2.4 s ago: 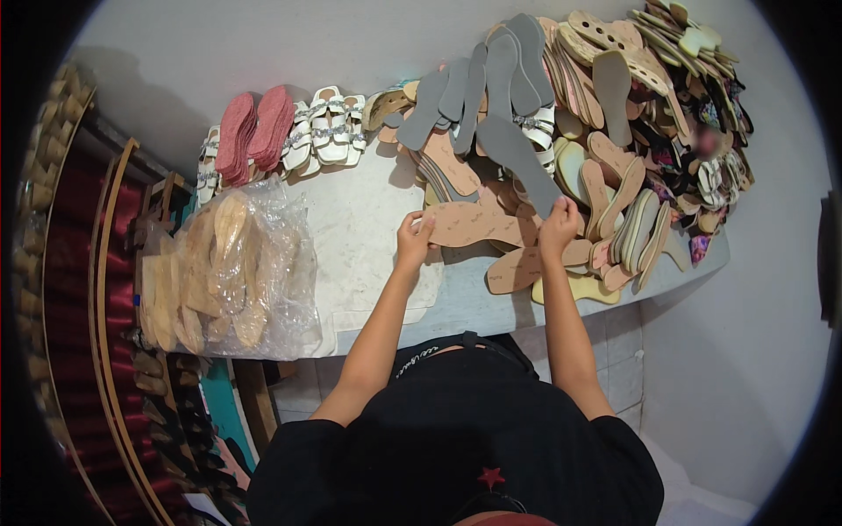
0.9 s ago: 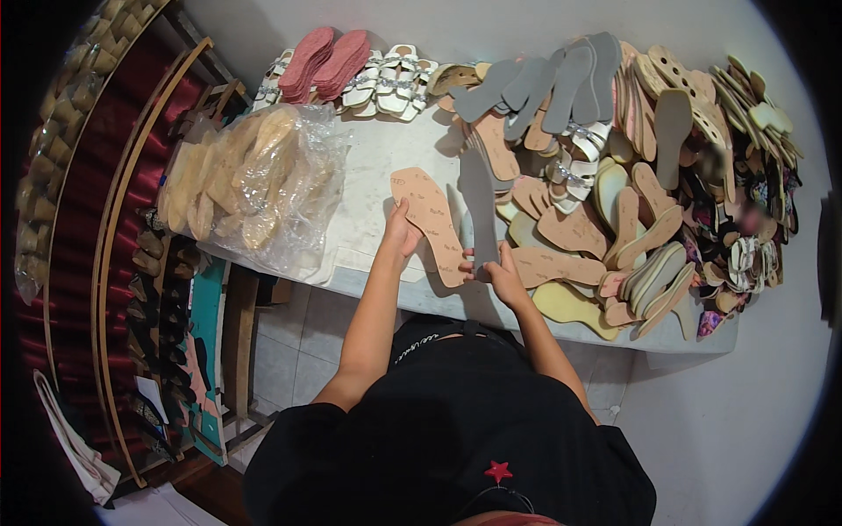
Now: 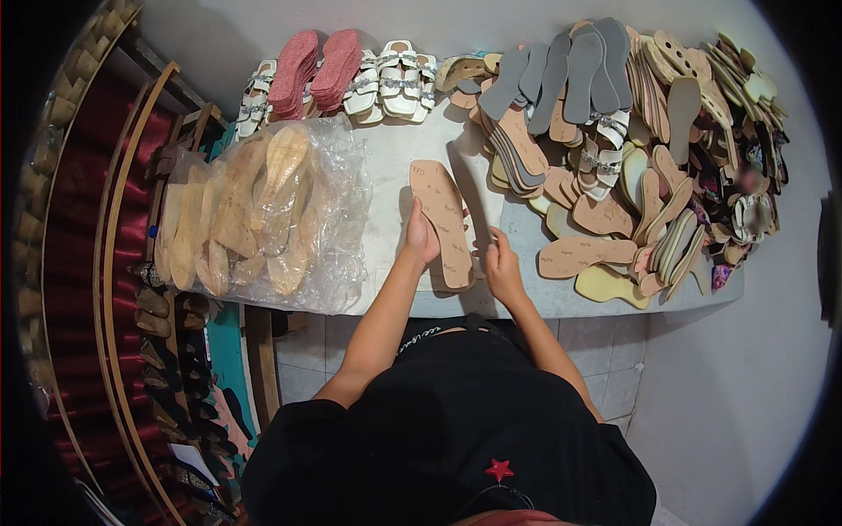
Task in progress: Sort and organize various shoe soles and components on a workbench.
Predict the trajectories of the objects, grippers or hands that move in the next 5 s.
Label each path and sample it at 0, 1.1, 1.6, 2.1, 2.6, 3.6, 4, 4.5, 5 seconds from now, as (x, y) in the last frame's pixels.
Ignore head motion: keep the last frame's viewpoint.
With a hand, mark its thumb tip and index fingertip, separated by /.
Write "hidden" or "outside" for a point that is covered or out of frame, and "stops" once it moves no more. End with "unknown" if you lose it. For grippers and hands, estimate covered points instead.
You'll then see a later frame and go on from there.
tan printed insole: (442, 222) (443, 214) (404, 226) (398, 228) (404, 230) stops
tan insole with gray back: (474, 204) (462, 222) (454, 231) (454, 232) (461, 232) (467, 239) (467, 239) hidden hidden
tan printed insole: (587, 255) (587, 255) (587, 255) (587, 255) (587, 255) (578, 247) (489, 227) (461, 233) (459, 233)
left hand: (413, 194)/(449, 188) (439, 225)/(441, 222) (406, 232)/(396, 225) (413, 251)/(385, 223) (419, 256)/(396, 231) (523, 254)/(517, 250) (473, 231)/(476, 233) (445, 233)/(444, 225) (447, 246)/(446, 233)
right hand: (488, 247)/(488, 231) (441, 272)/(465, 232) (437, 257)/(472, 226) (447, 256)/(478, 225) (453, 253)/(483, 226) (586, 256)/(596, 234) (480, 240)/(508, 223) (454, 247)/(485, 229) (463, 249)/(482, 222)

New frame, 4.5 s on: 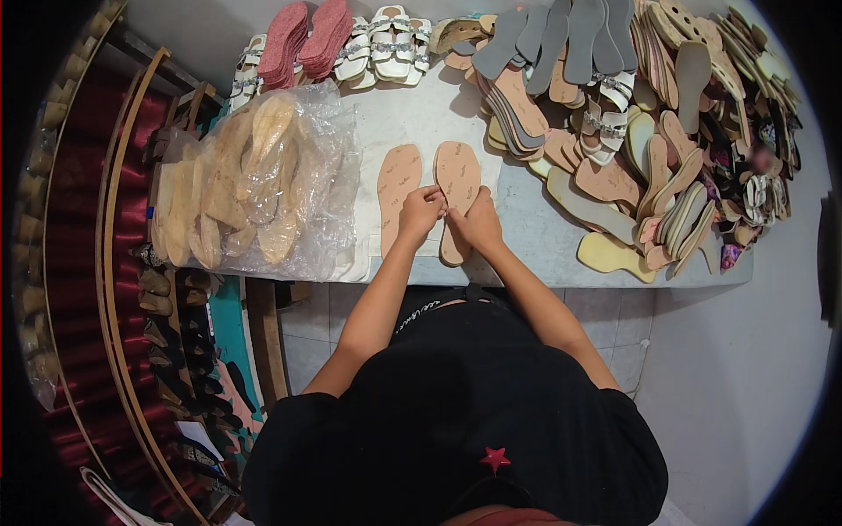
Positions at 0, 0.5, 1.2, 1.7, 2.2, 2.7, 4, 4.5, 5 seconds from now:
tan printed insole: (609, 181) (609, 181) (609, 181) (600, 181) (523, 174) (457, 191) stops
pink insole with gray back: (592, 208) (592, 208) (592, 208) (592, 208) (592, 208) (592, 208) (590, 204) (582, 189) (428, 191)
left hand: (441, 198)/(440, 190) (443, 211)/(443, 198) (473, 203)/(456, 179) (505, 199)/(498, 181) (507, 195)/(507, 193) (446, 189)/(437, 174) (462, 208)/(459, 188) (485, 202)/(476, 188) (427, 198)/(426, 192)
right hand: (450, 211)/(482, 193) (459, 214)/(480, 186) (558, 199)/(567, 183) (602, 206)/(619, 169) (516, 200)/(543, 161) (458, 194)/(479, 177) (580, 219)/(597, 191) (587, 196)/(588, 186) (442, 189)/(444, 179)

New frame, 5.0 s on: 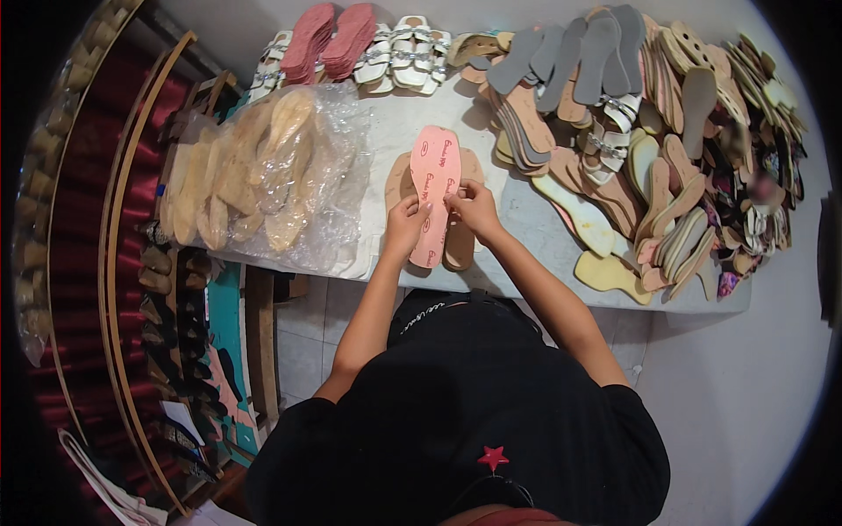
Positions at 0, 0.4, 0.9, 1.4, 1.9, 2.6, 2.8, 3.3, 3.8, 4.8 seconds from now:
pink insole with gray back: (433, 195) (451, 198) (553, 245) (586, 248) stops
small bunch of tan insoles: (589, 187) (589, 187) (589, 187) (589, 187) (589, 187) (600, 181) (600, 184) (573, 214) (482, 197) (501, 193)
left hand: (432, 204)/(432, 198) (426, 210)/(429, 204) (476, 210)/(480, 205) (517, 221)/(517, 214) (534, 234)/(528, 218) (528, 220)/(526, 212) (526, 216)/(524, 209) (527, 213)/(529, 220) (470, 192)/(468, 188) (457, 219)/(449, 204)
right hand: (447, 196)/(450, 187) (473, 196)/(471, 185) (563, 247)/(566, 238) (598, 243)/(600, 228) (601, 214)/(621, 192) (620, 201)/(634, 185) (625, 215)/(638, 204) (571, 241)/(582, 232) (475, 209)/(495, 204) (491, 207)/(505, 208)

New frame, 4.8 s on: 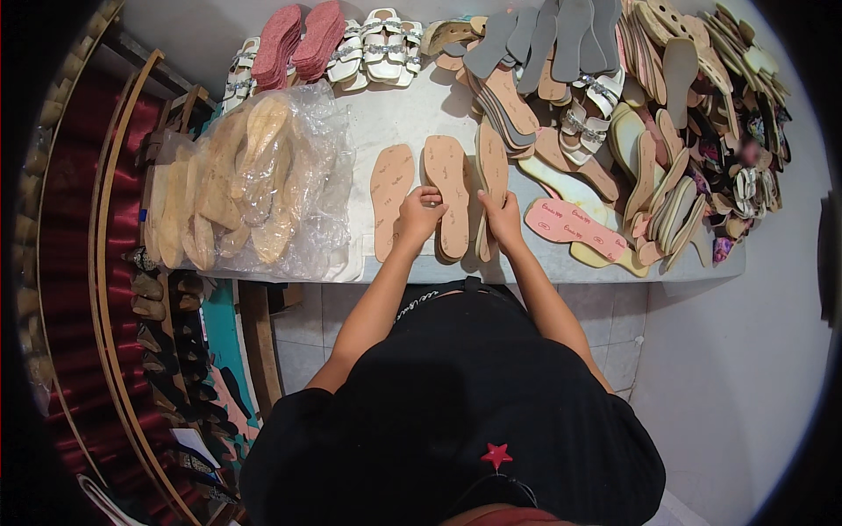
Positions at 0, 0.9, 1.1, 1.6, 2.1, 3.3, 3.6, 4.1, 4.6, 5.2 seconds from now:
small bunch of tan insoles: (491, 178) (500, 83) stops
tan insole with gray back: (491, 45) (491, 45) (490, 44) (463, 53) (434, 83) (384, 172) (380, 188) (387, 192) stops
bunch of tan insoles with gray backs: (538, 47) (538, 47) (538, 47) (538, 47) (545, 34) (553, 31) (537, 71) (534, 84) (473, 96) (399, 147)
gray insole: hidden hidden hidden hidden hidden (546, 91) (537, 118) (532, 133) (494, 170) (533, 163)
left hand: (447, 208)/(438, 194) (461, 193)/(449, 160) (466, 207)/(455, 170) (457, 130)/(455, 123) (429, 121)/(425, 115) (383, 201)/(377, 195) (400, 219)/(369, 207) (407, 227)/(373, 212) (444, 156)/(430, 142) (408, 149)/(429, 135)
right hand: (480, 193)/(495, 192) (467, 147)/(494, 121) (466, 91)/(491, 60) (503, 99)/(511, 102) (524, 67)/(553, 56) (573, 66)/(580, 60) (559, 114)/(561, 111) (554, 132)/(555, 127) (520, 161)/(518, 147) (539, 173)/(542, 154)

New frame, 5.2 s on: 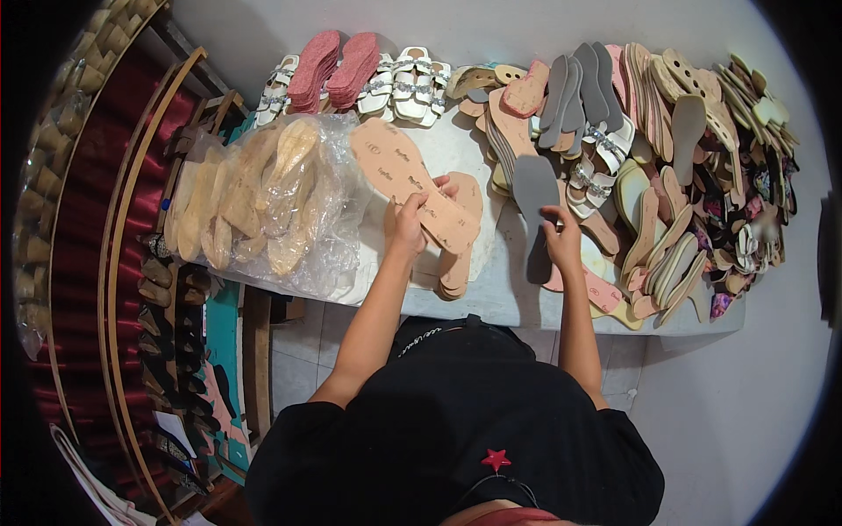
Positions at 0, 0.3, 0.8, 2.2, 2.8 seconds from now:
bunch of tan insoles with gray backs: (414, 187) (443, 198) (437, 199) (383, 207) (443, 215)
left hand: (422, 190)/(444, 179) (430, 198)/(451, 191) (419, 202)/(427, 191) (380, 216)/(378, 206) (434, 228)/(433, 216)
right hand: (542, 224)/(547, 206) (476, 222)/(487, 197) (450, 227)/(450, 214) (409, 238)/(429, 226) (464, 214)/(465, 206)

